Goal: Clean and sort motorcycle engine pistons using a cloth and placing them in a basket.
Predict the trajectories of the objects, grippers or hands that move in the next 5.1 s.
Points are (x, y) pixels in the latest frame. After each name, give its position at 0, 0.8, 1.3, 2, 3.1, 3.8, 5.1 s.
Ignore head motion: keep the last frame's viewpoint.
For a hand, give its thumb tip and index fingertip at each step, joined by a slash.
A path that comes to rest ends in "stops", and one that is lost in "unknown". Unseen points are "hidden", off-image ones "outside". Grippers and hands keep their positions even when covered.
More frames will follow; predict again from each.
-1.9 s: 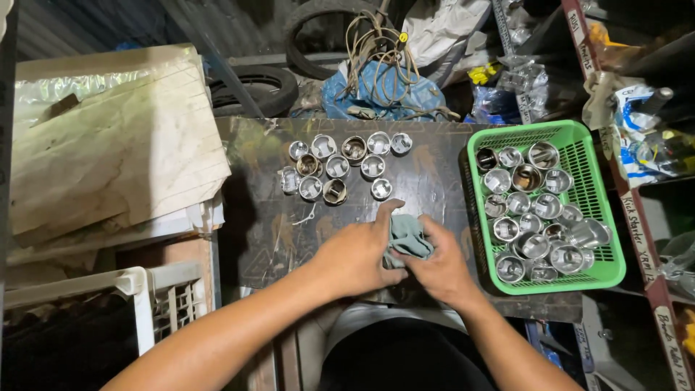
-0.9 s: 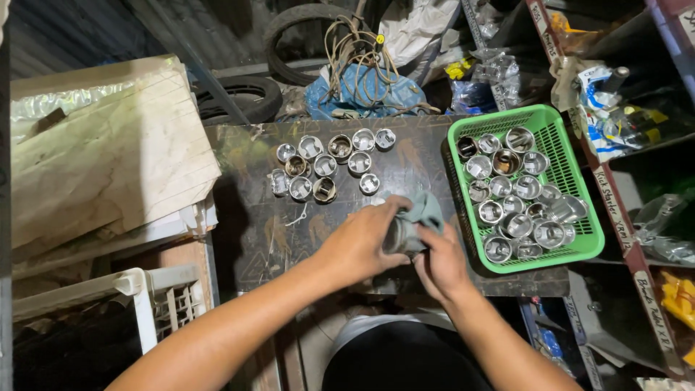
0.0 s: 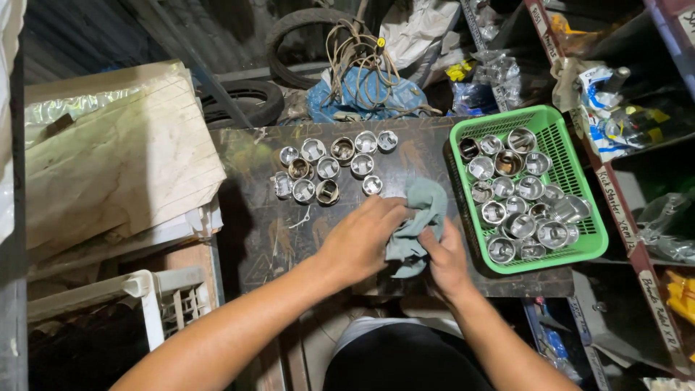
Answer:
grey-green cloth: (418, 226) (469, 219) (446, 273) (441, 270) (515, 225) (592, 207) (465, 244)
large piston with dark interior: hidden (414, 241) (433, 267) hidden (497, 234) hidden (453, 218)
left hand: (381, 240)/(407, 215) (413, 266)/(416, 225) (438, 305)/(440, 270) (435, 288)/(455, 253) (510, 253)/(508, 216) (480, 205)/(495, 207) (441, 215)/(433, 200)
right hand: (420, 229)/(416, 213) (475, 222)/(480, 206) (439, 277)/(452, 238) (420, 286)/(439, 233) (489, 235)/(492, 205) (621, 184)/(665, 164) (476, 229)/(462, 239)

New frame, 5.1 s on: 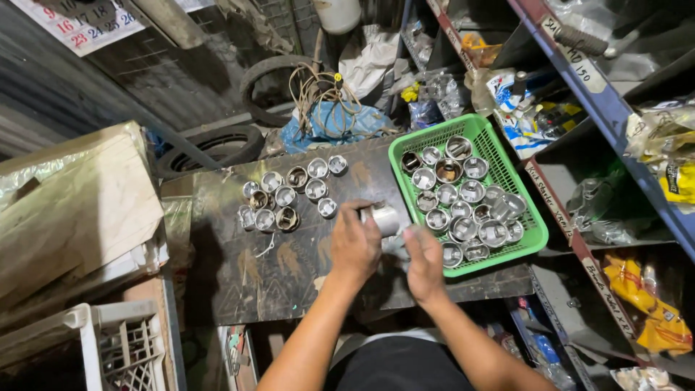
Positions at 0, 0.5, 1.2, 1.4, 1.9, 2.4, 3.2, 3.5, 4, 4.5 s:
grey-green cloth: (400, 245) (432, 225) (470, 201) (482, 190) (469, 191) (448, 187) (340, 222) (340, 217) (326, 219) (339, 175)
large piston with dark interior: (381, 222) (404, 237) (450, 195) (466, 189) (459, 197) (467, 199) (482, 202) stops
small silver piston: (327, 206) (327, 206) (327, 206) (327, 206) (327, 206) (327, 206) (327, 206) (327, 206) (316, 221) (321, 190)
left hand: (368, 220)/(366, 208) (392, 219)/(388, 229) (448, 208)/(443, 183) (464, 194)/(463, 177) (470, 202)/(460, 185) (446, 205)/(444, 196) (323, 238)/(324, 231) (320, 242)/(321, 235) (311, 221)/(311, 220) (320, 196)/(312, 179)
right hand: (406, 230)/(398, 241) (400, 250)/(401, 239) (470, 192)/(465, 208) (472, 193)/(477, 204) (470, 200)/(476, 197) (443, 192)/(449, 188) (339, 231)/(338, 209) (338, 225)/(340, 203) (324, 224)/(328, 226) (340, 184)/(355, 146)

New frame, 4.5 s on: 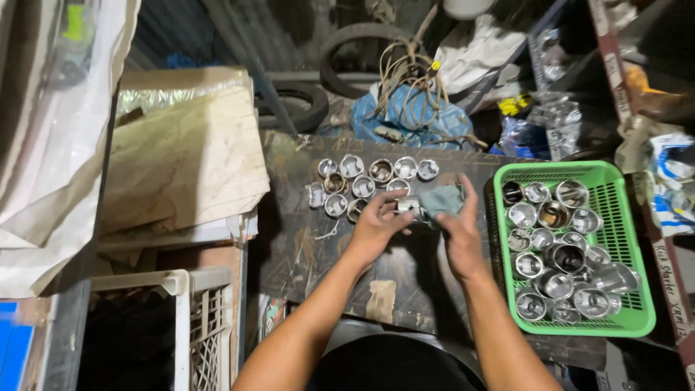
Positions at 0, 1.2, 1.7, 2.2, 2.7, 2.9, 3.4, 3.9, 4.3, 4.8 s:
grey-green cloth: (442, 202) (425, 222) (434, 228) (435, 233) (435, 232) (437, 232) (438, 233) (445, 231) (454, 215) (428, 222)
small silver piston: (408, 206) (403, 216) (410, 224) (410, 225) (413, 226) (414, 230) (413, 226) (418, 229) (401, 214) (400, 220)
left hand: (413, 217)/(404, 192) (396, 250)/(392, 204) (406, 251)/(397, 208) (406, 252)/(403, 207) (407, 250)/(410, 207) (412, 252)/(416, 212) (408, 251)/(408, 221) (407, 250)/(414, 211) (391, 229)/(394, 194) (397, 243)/(403, 204)
right hand: (443, 214)/(468, 175) (416, 217)/(426, 222) (435, 255)/(406, 212) (407, 251)/(407, 226) (409, 249)/(399, 240) (406, 253)/(405, 230) (406, 250)/(411, 228) (408, 252)/(410, 224) (457, 220)/(473, 194) (405, 233)/(418, 201)

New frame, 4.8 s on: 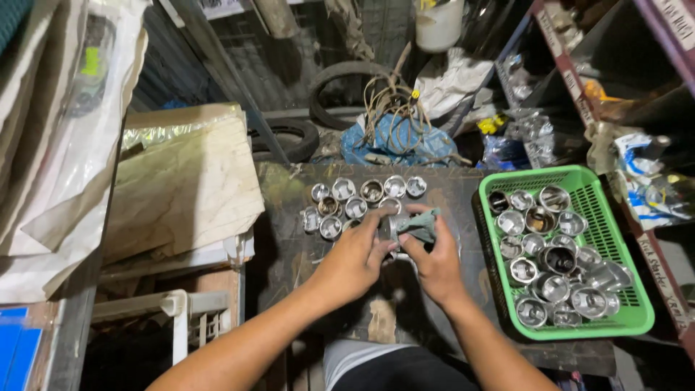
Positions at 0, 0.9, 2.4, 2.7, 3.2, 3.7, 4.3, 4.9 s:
grey-green cloth: (419, 227) (438, 228) (432, 241) (415, 244) (403, 254) (443, 242) (409, 267) (414, 215)
small silver piston: (393, 228) (397, 228) (384, 234) (385, 231) (387, 257) (404, 257) (392, 265) (389, 234)
left hand: (391, 247)/(393, 210) (393, 243)/(393, 210) (369, 203)/(390, 210) (396, 248)/(388, 217) (386, 241)/(396, 247) (402, 245)/(407, 254) (395, 245)/(403, 268) (404, 241)/(385, 221)
right hand: (399, 239)/(408, 209) (453, 218)/(416, 209) (461, 217)/(421, 211) (409, 231)/(418, 206) (392, 260)/(388, 226) (481, 213)/(484, 208) (399, 298)/(410, 245) (396, 239)/(410, 213)

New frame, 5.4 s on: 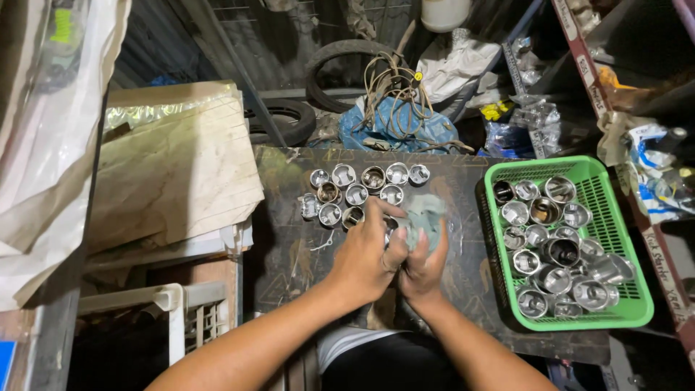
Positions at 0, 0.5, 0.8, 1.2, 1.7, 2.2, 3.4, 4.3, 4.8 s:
grey-green cloth: (424, 219) (417, 241) (412, 224) (403, 231) (424, 231) (419, 237) (539, 237) (362, 210) (357, 221)
small silver piston: (392, 230) (397, 254) (398, 251) (399, 245) (401, 238) (399, 215) (525, 225) stops
left hand: (403, 232)/(393, 216) (396, 231)/(398, 245) (395, 230)/(393, 230) (403, 251)/(402, 213) (403, 246)/(402, 222) (412, 222)/(395, 203) (519, 235)/(525, 213) (353, 227)/(351, 224) (358, 242)/(353, 227)
right hand: (417, 235)/(412, 215) (384, 263)/(408, 241) (402, 243)/(406, 225) (417, 229)/(401, 230) (408, 259)/(417, 229) (406, 239)/(410, 226) (536, 242)/(541, 234) (361, 224)/(369, 204) (353, 221)/(366, 212)

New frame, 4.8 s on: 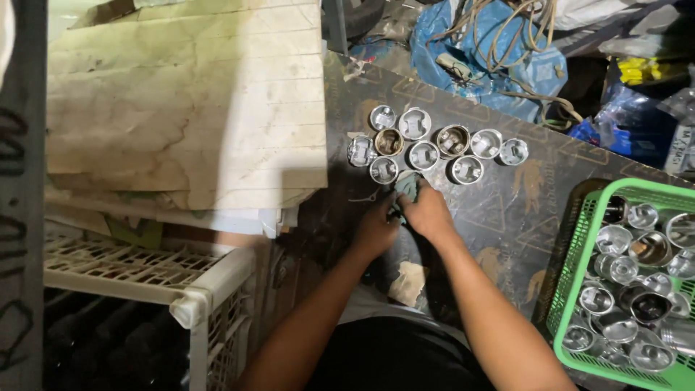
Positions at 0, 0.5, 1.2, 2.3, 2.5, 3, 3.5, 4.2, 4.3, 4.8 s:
grey-green cloth: (404, 193) (423, 214) (504, 297) (571, 279) (557, 268) (553, 279) (550, 277) (540, 272) (533, 267) (529, 282)
brown-stained piston: (406, 185) (412, 199) (519, 262) (509, 269) (522, 287) (510, 273) (510, 283) (500, 280) (488, 276) (500, 281)
left hand: (398, 221)/(397, 198) (398, 191)/(395, 185) (525, 296)/(555, 240) (507, 310)/(522, 227) (525, 334)/(536, 248) (496, 293)/(508, 239) (509, 299)/(518, 240) (514, 305)/(515, 254) (509, 299)/(501, 250) (515, 307)/(504, 259)
right hand: (401, 195)/(416, 184) (425, 211)/(422, 192) (502, 281)/(516, 278) (592, 280)/(588, 261) (546, 281)/(543, 259) (538, 278)/(546, 253) (551, 278)/(549, 252) (542, 271)/(539, 246) (534, 267)/(534, 240) (513, 288)/(514, 260)

